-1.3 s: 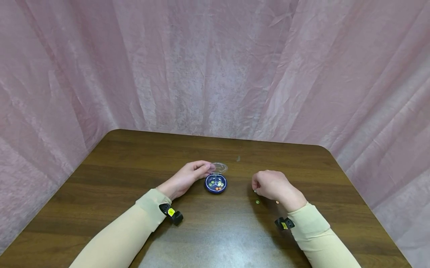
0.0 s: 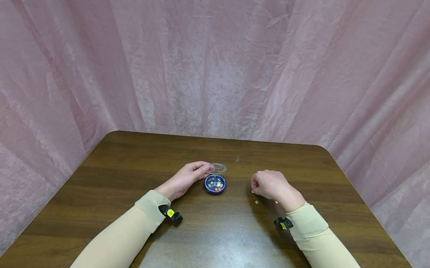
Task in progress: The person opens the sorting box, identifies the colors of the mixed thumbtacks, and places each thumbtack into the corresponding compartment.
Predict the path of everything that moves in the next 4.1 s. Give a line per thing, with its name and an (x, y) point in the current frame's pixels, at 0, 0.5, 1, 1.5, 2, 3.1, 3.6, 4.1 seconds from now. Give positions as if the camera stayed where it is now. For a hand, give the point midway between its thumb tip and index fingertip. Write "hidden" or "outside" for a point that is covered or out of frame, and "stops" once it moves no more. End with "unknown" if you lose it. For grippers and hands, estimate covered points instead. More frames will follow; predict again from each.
light blue thumbtack: (253, 192) (252, 192) (252, 189) (244, 186) (238, 182) (237, 169) (244, 166) (242, 166)
right hand: (254, 191) (255, 190) (254, 187) (245, 184) (239, 182) (236, 171) (243, 171) (241, 171)

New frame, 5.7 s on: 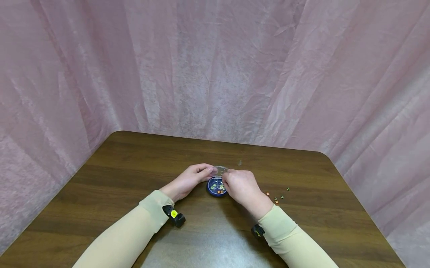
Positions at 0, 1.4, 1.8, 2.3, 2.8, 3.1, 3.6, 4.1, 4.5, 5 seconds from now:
green thumbtack: hidden (259, 206) hidden hidden hidden hidden hidden hidden (242, 196) (235, 187)

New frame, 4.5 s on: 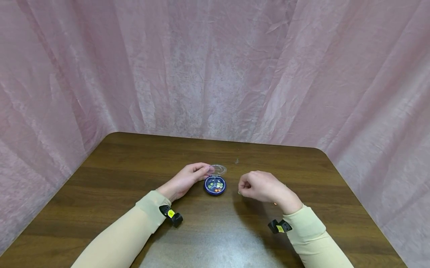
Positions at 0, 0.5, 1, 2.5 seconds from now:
green thumbtack: (239, 194) (231, 185) (230, 178) (233, 169)
right hand: (242, 191) (231, 186) (229, 179) (234, 170)

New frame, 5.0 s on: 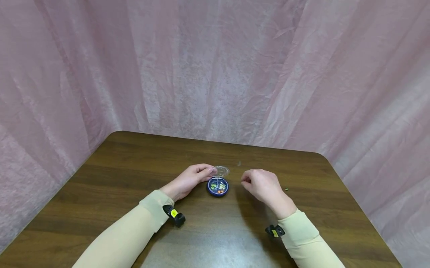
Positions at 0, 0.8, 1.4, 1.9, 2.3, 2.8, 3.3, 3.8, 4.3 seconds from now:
red-orange thumbtack: hidden hidden hidden hidden hidden hidden (246, 186) (238, 181) hidden
right hand: (241, 183) (266, 191) (273, 190) (272, 191) (271, 191) (259, 189) (244, 185) (236, 180) unknown

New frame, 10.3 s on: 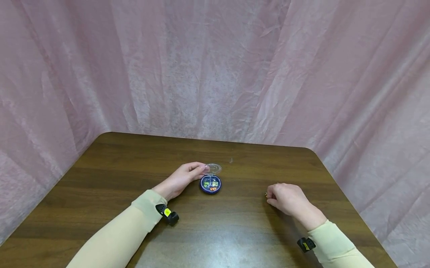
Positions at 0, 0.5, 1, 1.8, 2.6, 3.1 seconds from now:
right hand: (267, 201) (268, 200) (269, 200) (254, 191) (228, 179) (223, 175)

